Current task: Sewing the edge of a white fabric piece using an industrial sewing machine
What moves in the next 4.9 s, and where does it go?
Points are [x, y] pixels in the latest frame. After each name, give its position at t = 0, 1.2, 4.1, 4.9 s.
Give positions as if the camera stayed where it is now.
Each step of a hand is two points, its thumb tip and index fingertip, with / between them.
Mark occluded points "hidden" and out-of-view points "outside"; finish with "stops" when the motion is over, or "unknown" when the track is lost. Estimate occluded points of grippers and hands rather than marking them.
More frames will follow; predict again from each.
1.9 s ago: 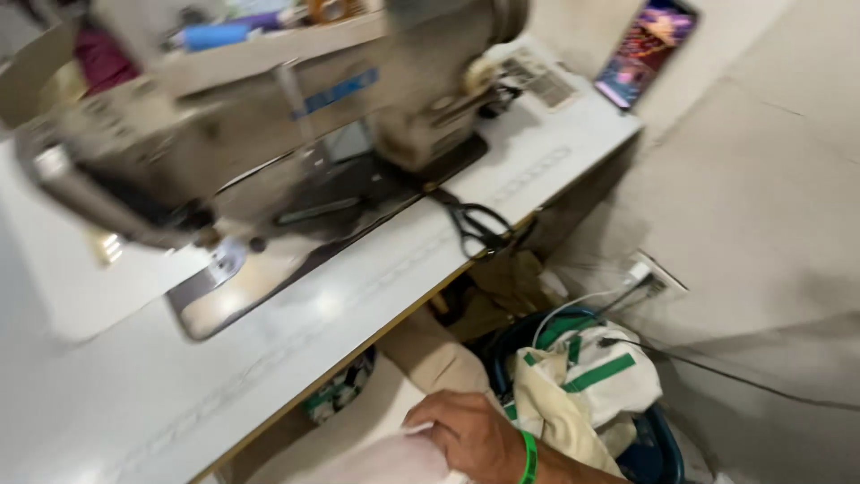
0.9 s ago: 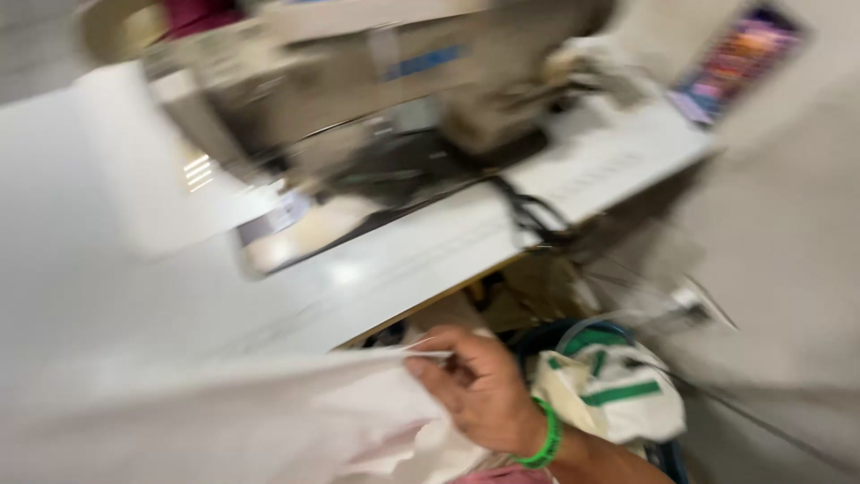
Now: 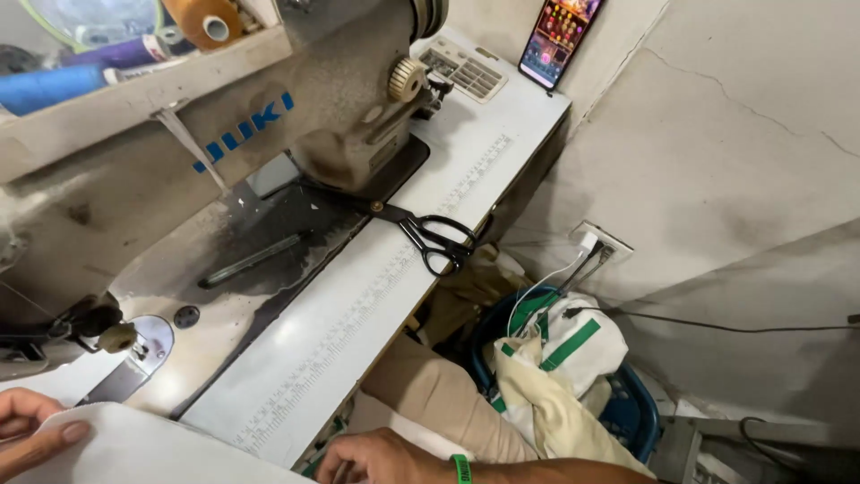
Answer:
white fabric piece: [148, 460] [143, 477] [396, 416] outside
left hand: [87, 430]/[72, 427] [100, 431]/[113, 418] unknown
right hand: outside/[314, 480] outside/[284, 476] outside [342, 448]/[334, 436]

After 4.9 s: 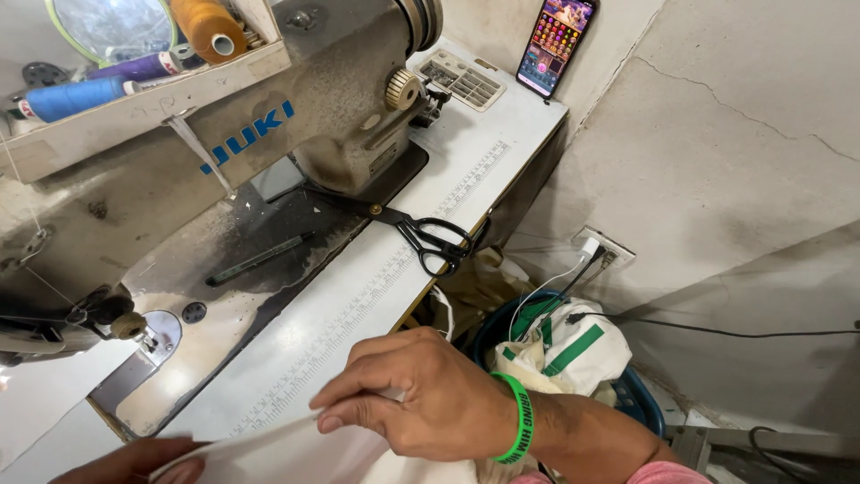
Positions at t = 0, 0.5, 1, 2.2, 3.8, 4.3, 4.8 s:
white fabric piece: [289, 460] [292, 458] [271, 427] outside [281, 471] [248, 468] [35, 468]
right hand: [322, 418]/[317, 408] [311, 385]/[305, 374] [321, 359]/[310, 337] [330, 413]/[325, 404] [288, 443]/[280, 428] [293, 435]/[292, 435] outside/[142, 477]

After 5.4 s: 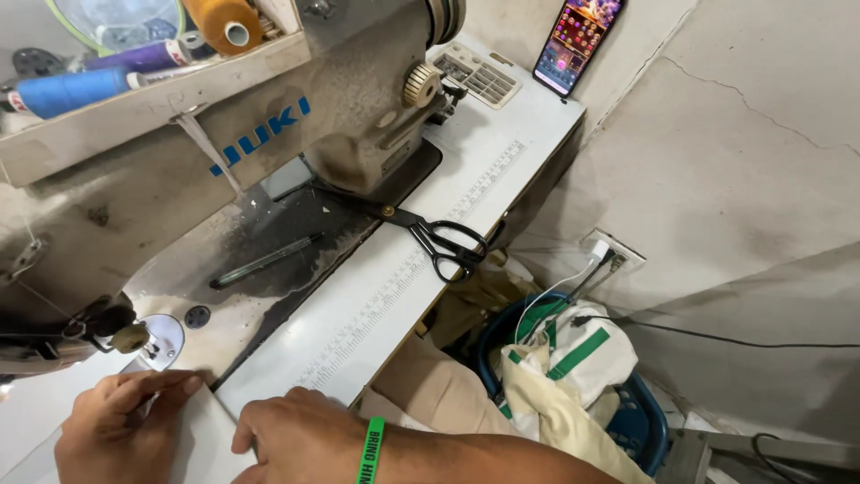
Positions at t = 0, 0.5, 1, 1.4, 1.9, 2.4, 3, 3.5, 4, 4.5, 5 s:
white fabric piece: [202, 450] [203, 448] outside outside outside outside outside outside outside outside outside
left hand: [189, 382]/[183, 372] [184, 371]/[177, 376] [220, 425]/[194, 399] [220, 423]/[188, 397] [201, 418]/[171, 384] [190, 381]/[177, 371] [187, 359]/[184, 365] [180, 374]/[185, 370] [177, 380]/[188, 389] [181, 375]/[182, 392] [185, 375]/[182, 382]
right hand: outside/[242, 449] [239, 483]/[240, 448] [237, 477]/[244, 449] [251, 424]/[227, 402] [214, 411]/[185, 407] [221, 434]/[198, 410] [220, 436]/[199, 413] [221, 443]/[208, 422] [220, 444]/[212, 422] [223, 442]/[216, 421] [225, 446]/[230, 419]

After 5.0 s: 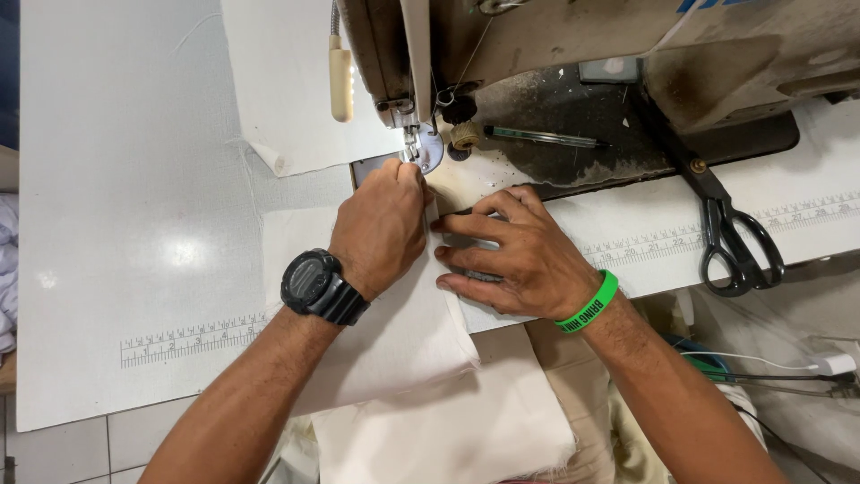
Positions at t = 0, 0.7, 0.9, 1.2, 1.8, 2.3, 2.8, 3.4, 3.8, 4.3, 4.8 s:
white fabric piece: [376, 316] [372, 313] [370, 309] [363, 303] [359, 269] [357, 270] [357, 267] [392, 285] [389, 240] [371, 326] [367, 327]
left hand: [416, 197]/[411, 201] [429, 190]/[401, 185] [414, 193]/[404, 186] [426, 262]/[430, 225] [412, 208]/[412, 173] [412, 212]/[410, 176] [408, 207]/[406, 179] [411, 217]/[421, 190] [415, 291]/[429, 276] [447, 378]/[458, 351] [447, 393]/[461, 362]
right hand: [437, 282]/[452, 264] [435, 285]/[445, 260] [434, 286]/[445, 259] [435, 287]/[440, 252] [429, 236]/[433, 198] [427, 234]/[425, 191] [425, 230]/[427, 194] [459, 305]/[452, 299] [490, 414]/[477, 360] [479, 443]/[491, 404] [494, 406]/[493, 371]

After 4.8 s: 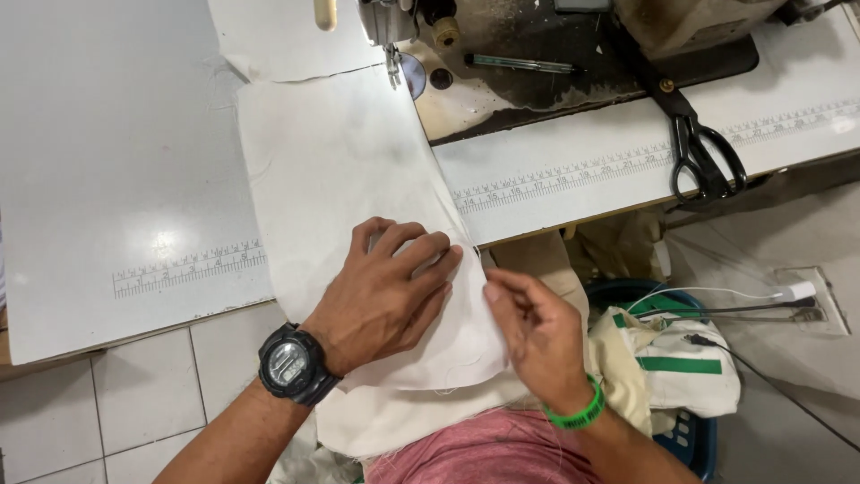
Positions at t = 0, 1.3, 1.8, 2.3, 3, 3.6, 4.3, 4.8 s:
white fabric piece: [365, 229] [360, 200] [361, 204] [357, 210] [358, 210] [359, 217] [349, 213] [350, 188]
left hand: [444, 281]/[456, 251] [444, 321]/[468, 279] [458, 321]/[470, 282] [423, 188]/[441, 178] [431, 192]/[422, 203] [428, 196]/[431, 192] [430, 221]/[428, 183] [440, 212]/[434, 169]
right hand: [488, 298]/[485, 274] [462, 228]/[459, 229] [451, 232]/[453, 238] [444, 233]/[456, 249] [457, 256]/[465, 257] [460, 251]/[454, 243] [447, 257]/[440, 240] [435, 266]/[441, 258]

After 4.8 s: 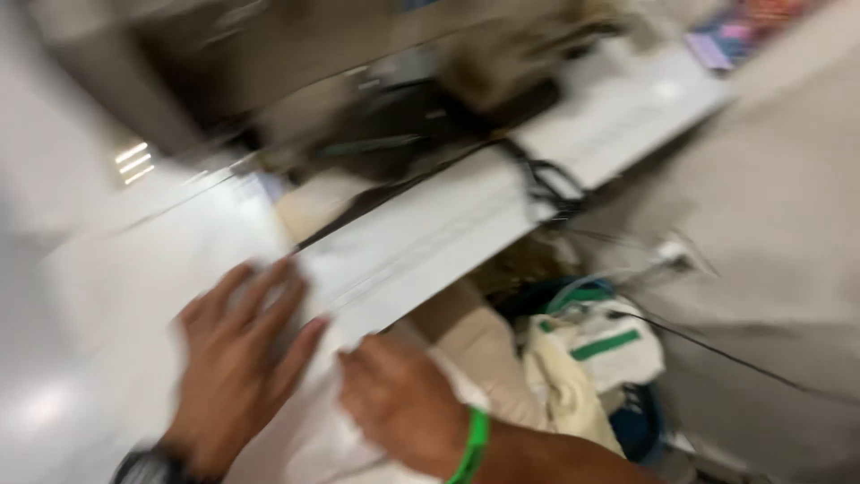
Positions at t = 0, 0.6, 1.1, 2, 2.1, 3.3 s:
white fabric piece: [215, 336] [233, 278] [216, 248] [216, 316] [210, 332] [202, 314]
left hand: [324, 323]/[305, 283] [334, 323]/[310, 271] [280, 334]/[276, 296] [318, 327]/[292, 297] [302, 329]/[282, 317] [309, 338]/[294, 295]
right hand: [335, 380]/[341, 368] [347, 356]/[352, 369] [323, 314]/[324, 300] [326, 318]/[316, 293] [318, 323]/[304, 301] [317, 343]/[316, 323]

